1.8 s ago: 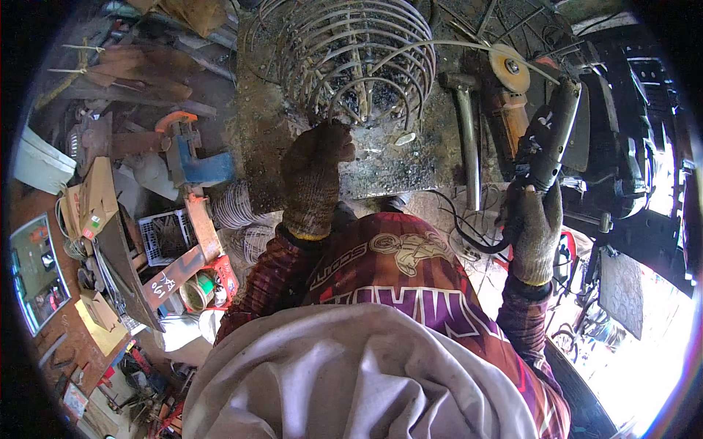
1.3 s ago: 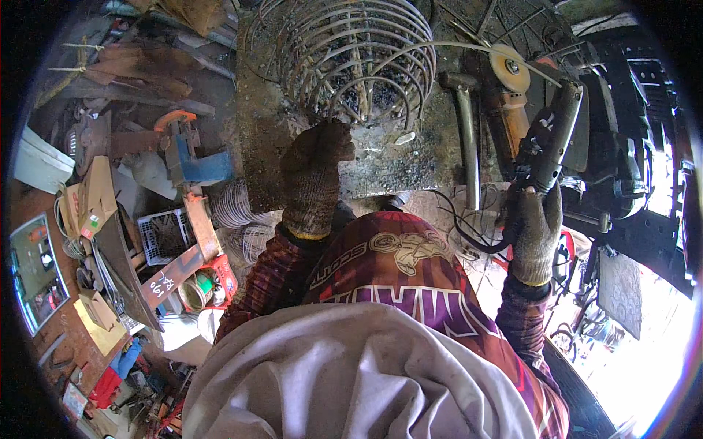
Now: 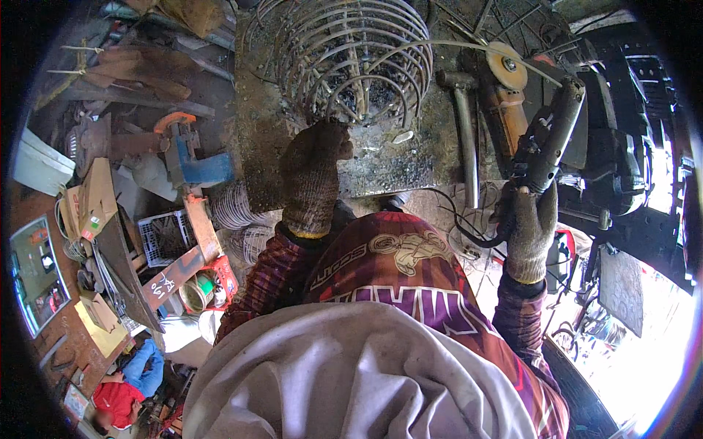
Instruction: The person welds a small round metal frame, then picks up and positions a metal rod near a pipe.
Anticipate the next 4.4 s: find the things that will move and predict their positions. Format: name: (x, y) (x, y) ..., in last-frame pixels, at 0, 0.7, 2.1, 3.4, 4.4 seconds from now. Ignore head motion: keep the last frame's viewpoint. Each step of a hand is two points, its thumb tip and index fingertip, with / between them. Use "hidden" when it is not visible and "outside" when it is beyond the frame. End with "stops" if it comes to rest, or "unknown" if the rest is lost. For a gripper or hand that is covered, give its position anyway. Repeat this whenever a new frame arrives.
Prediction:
welding electrode holder with electrode: (551, 147) (552, 147) (564, 157) hidden (558, 159)
left hand: (333, 132)/(337, 132) (334, 132)/(337, 129) (317, 137)/(328, 128) (332, 132)/(333, 125) (337, 134)/(334, 122)
right hand: (522, 186)/(526, 169) (521, 188)/(528, 169) (525, 191)/(544, 173) (518, 197)/(526, 173) (510, 196)/(526, 183)

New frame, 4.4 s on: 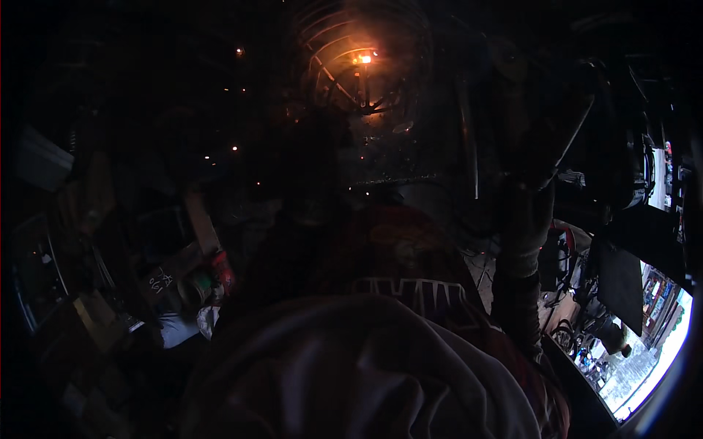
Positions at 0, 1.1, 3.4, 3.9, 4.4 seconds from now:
round wire cage frame: (357, 57) hidden hidden (343, 48) (351, 43)
welding electrode holder with electrode: (558, 148) (549, 142) (621, 209) (639, 262) (639, 230)
left hand: (336, 123)/(333, 112) (335, 120)/(344, 126) unknown
right hand: (510, 186)/(525, 172) (517, 183)/(517, 170) (573, 211)/(590, 200) (624, 275)/(635, 268) (611, 240)/(618, 237)

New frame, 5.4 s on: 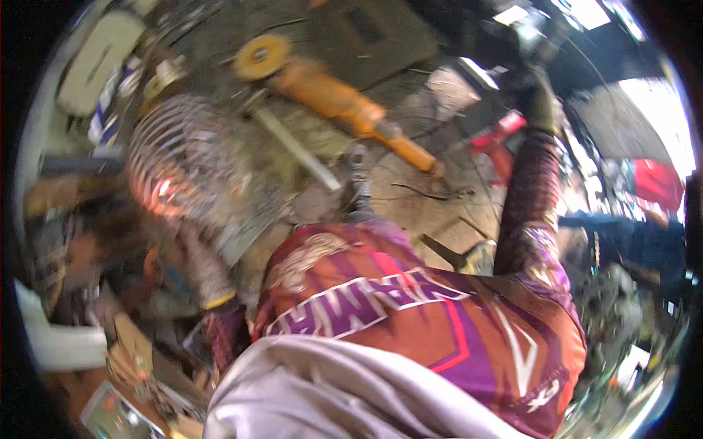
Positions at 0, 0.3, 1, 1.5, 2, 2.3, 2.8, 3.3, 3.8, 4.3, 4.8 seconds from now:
round wire cage frame: (179, 157) (176, 160) (181, 168) (186, 164) (183, 166) (181, 169) (182, 169) (183, 171) (185, 167) stops
left hand: (186, 225)/(197, 225) (193, 225)/(200, 219) (193, 222)/(197, 205) (218, 221)/(201, 209) (205, 216)/(177, 204) (203, 218)/(173, 209) (202, 217)/(173, 206) (200, 225)/(192, 212) (212, 218)/(205, 204) (209, 224)/(203, 207) (210, 224)/(208, 209)
right hand: (519, 75)/(525, 60) (509, 114)/(527, 96) (241, 161)/(237, 174) (238, 169)/(243, 162) (229, 180)/(238, 148) (228, 183)/(236, 150) (232, 182)/(242, 151) (226, 179)/(240, 155) (227, 173)/(223, 183) (221, 176)/(218, 195) (221, 191)/(219, 184)

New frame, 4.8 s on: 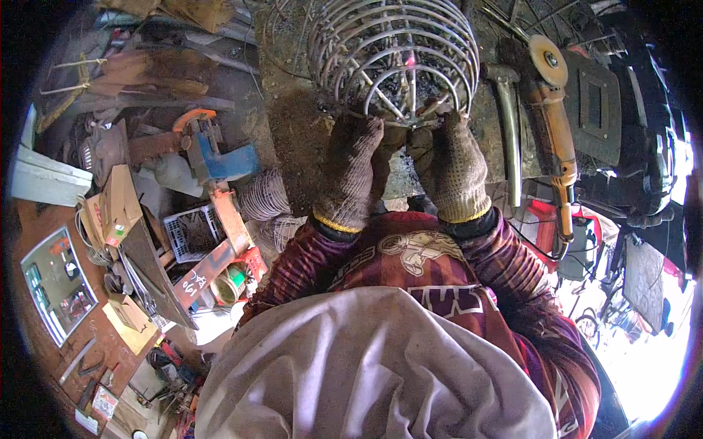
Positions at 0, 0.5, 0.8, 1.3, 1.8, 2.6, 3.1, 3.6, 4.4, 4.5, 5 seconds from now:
left hand: (370, 139)/(375, 121) (386, 125)/(373, 111) (375, 120)/(326, 81) (378, 126)/(349, 87) (392, 125)/(335, 59) (378, 121)/(334, 54) (376, 113)/(340, 56) (378, 113)/(352, 61) (350, 113)/(365, 105) stops
right hand: (438, 125)/(428, 113) (445, 121)/(431, 119) (446, 125)/(430, 116) (432, 126)/(430, 112) (447, 120)/(431, 113) (443, 122)/(423, 109) (449, 110)/(425, 98) (455, 110)/(432, 99) (459, 115)/(433, 96) (458, 115)/(433, 98) (455, 119)/(427, 105)

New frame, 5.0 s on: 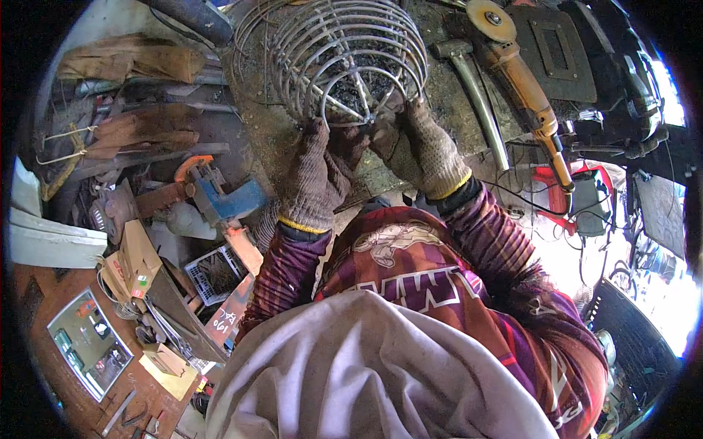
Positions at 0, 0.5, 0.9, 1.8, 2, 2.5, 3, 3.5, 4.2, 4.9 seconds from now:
left hand: (318, 125)/(333, 114) (325, 177)/(330, 163) (222, 165)/(228, 160) (280, 241)/(278, 233) (269, 237)/(269, 233) (243, 196)/(245, 188) (222, 124)/(225, 118) outside outside outside
right hand: (418, 104)/(388, 99) (429, 144)/(416, 138) (418, 152)/(417, 149) (407, 151)/(411, 137) (375, 182)/(383, 172) (278, 191)/(285, 191) (281, 194)/(286, 189) (293, 184)/(306, 180) (290, 134)/(298, 131) (287, 128)/(294, 126)

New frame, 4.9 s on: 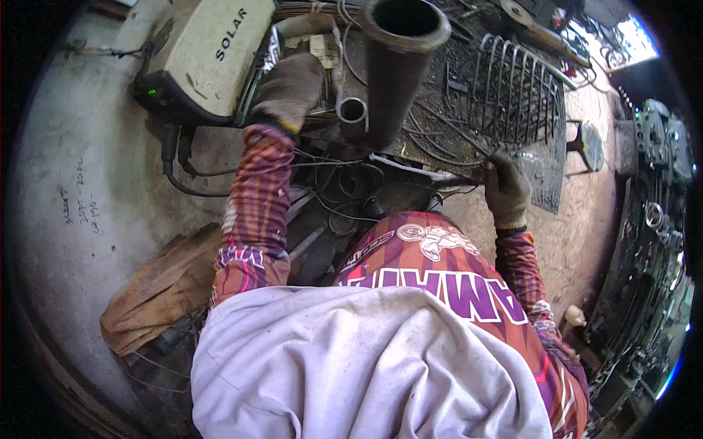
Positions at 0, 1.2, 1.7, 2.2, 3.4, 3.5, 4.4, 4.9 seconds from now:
left hand: (322, 60)/(312, 65) (380, 176)/(387, 178) (377, 158)/(378, 167) (388, 145)/(387, 156) (378, 160)/(386, 144) (379, 160)/(386, 144) (389, 154)/(394, 162) (402, 162)/(386, 144)
right hand: (493, 166)/(496, 161) (377, 216)/(382, 225) (358, 200)/(360, 207) (365, 191)/(366, 199) (416, 160)/(414, 153) (422, 150)/(421, 140) (425, 104)/(420, 91) (410, 161)/(426, 119)

